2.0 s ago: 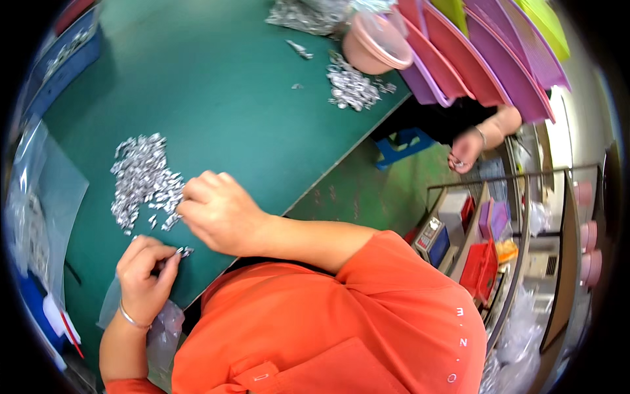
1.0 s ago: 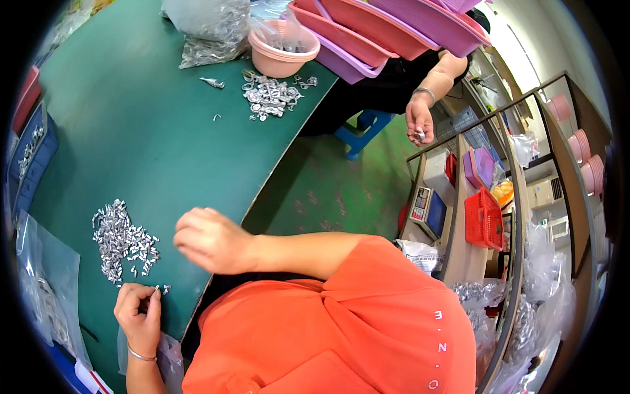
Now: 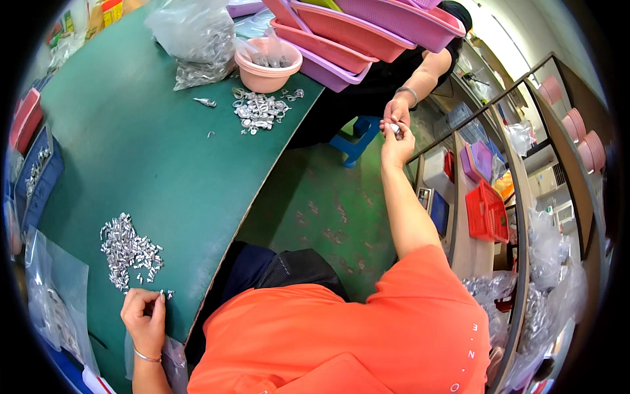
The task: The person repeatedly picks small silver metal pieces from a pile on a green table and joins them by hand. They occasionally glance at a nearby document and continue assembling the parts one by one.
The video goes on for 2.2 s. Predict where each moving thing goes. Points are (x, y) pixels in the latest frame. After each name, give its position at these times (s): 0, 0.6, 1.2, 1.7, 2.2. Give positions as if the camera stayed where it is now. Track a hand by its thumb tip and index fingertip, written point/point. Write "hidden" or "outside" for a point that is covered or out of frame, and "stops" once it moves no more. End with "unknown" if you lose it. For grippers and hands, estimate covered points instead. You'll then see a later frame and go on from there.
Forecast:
large silver metal ring: (395, 128) (287, 138) (249, 163) (244, 172) (227, 181)
right hand: (386, 124)/(394, 124) (291, 148)/(313, 107) (265, 173)/(280, 125) (263, 178)/(273, 136) (245, 189)/(255, 159)

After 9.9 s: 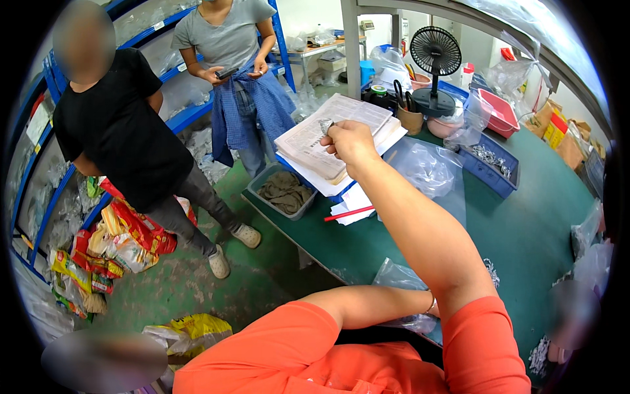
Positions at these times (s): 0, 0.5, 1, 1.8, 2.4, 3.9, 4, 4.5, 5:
large silver metal ring: (326, 126) (315, 138) (301, 177) (559, 304) hidden (548, 335) (549, 347) hidden hidden
right hand: (328, 130)/(323, 132) (315, 142)/(310, 141) (305, 181)/(299, 180) (558, 297)/(557, 294) unknown

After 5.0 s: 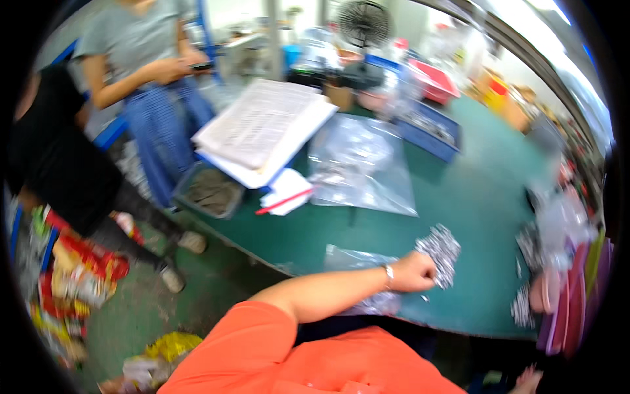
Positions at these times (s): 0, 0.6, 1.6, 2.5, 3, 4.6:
small silver metal piece: hidden hidden hidden (432, 278) (429, 285) (425, 291)
left hand: (431, 283)/(429, 280) (412, 275)/(410, 273) (421, 280)/(424, 277) (417, 286)/(419, 283) (412, 277)/(420, 276) (417, 292)/(423, 287)
right hand: (547, 352)/(541, 356) (540, 365)/(536, 368) (428, 284)/(433, 279) (435, 284)/(437, 278) (429, 291)/(433, 285) (426, 294)/(435, 290)

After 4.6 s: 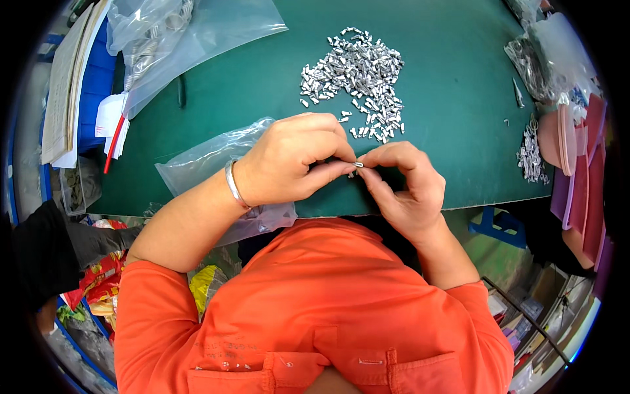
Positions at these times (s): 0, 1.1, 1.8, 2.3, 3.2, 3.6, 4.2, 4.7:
small silver metal piece: hidden (395, 147) (377, 160) (368, 169) (363, 174) hidden hidden hidden
small silver metal piece: hidden hidden (376, 140) (376, 140) (376, 140) (377, 140) (371, 155) (363, 165)
right hand: (365, 166)/(375, 160) (396, 158)/(398, 151) (378, 165)/(388, 157) (373, 173)/(392, 160) (368, 177)/(382, 175) (378, 151)/(385, 143) (379, 163)/(381, 157) (368, 168)/(387, 167)

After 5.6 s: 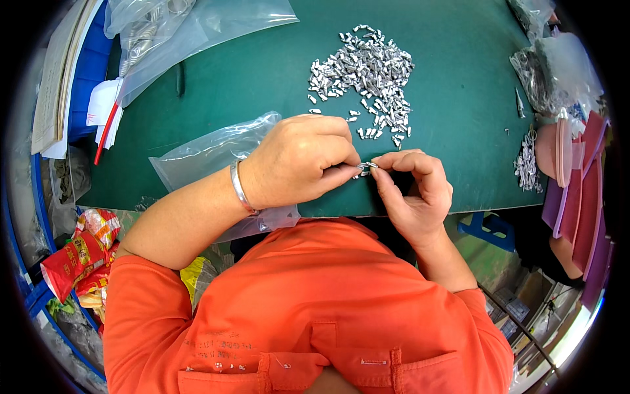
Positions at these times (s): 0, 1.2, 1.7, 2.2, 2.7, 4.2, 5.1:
left hand: (349, 168)/(352, 161) (375, 146)/(373, 139) (371, 139)/(368, 131) (340, 136)/(339, 129) (318, 96)/(323, 88) (319, 83)/(321, 74) (322, 77)/(323, 70)

